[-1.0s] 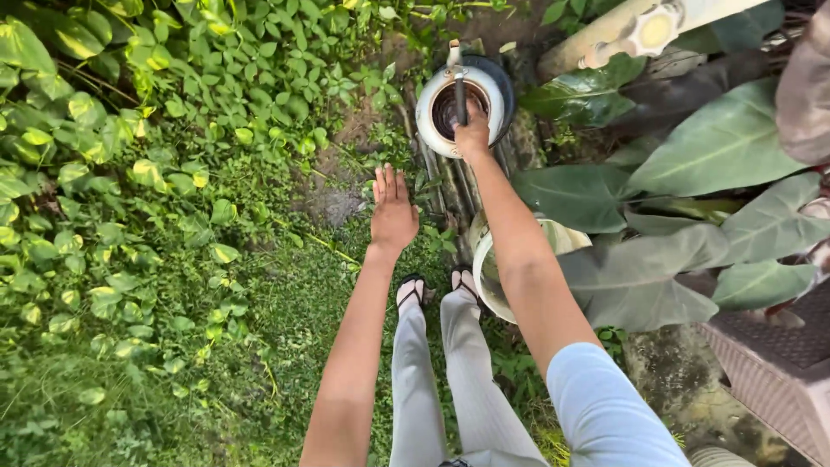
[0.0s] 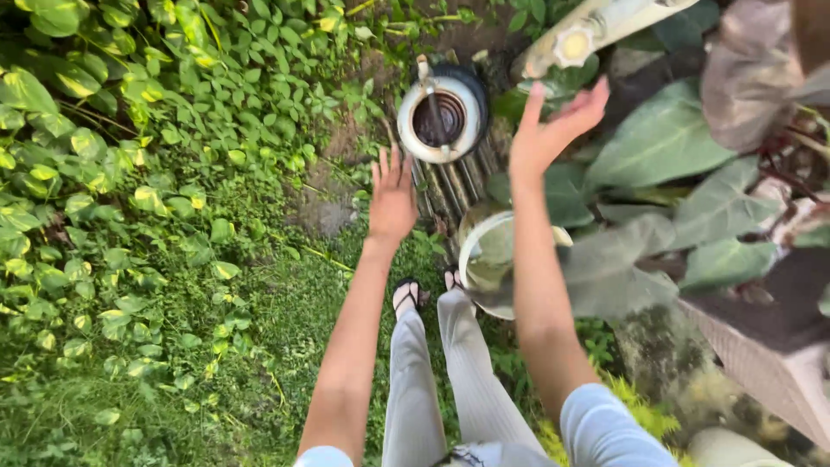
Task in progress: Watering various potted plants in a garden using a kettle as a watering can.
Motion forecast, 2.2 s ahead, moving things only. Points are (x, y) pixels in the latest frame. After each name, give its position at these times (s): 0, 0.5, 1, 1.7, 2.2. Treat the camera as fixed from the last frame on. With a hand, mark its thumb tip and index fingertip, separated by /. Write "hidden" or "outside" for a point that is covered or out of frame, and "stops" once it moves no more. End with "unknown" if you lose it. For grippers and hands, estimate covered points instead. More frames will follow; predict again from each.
left hand: (407, 196)/(403, 160) (453, 151)/(442, 100) (445, 165)/(426, 118) (411, 198)/(391, 170) (409, 197)/(390, 168)
right hand: (534, 91)/(596, 83) (556, 62)/(549, 38) (539, 120)/(574, 88) (431, 146)/(429, 140) (438, 158)/(451, 144)

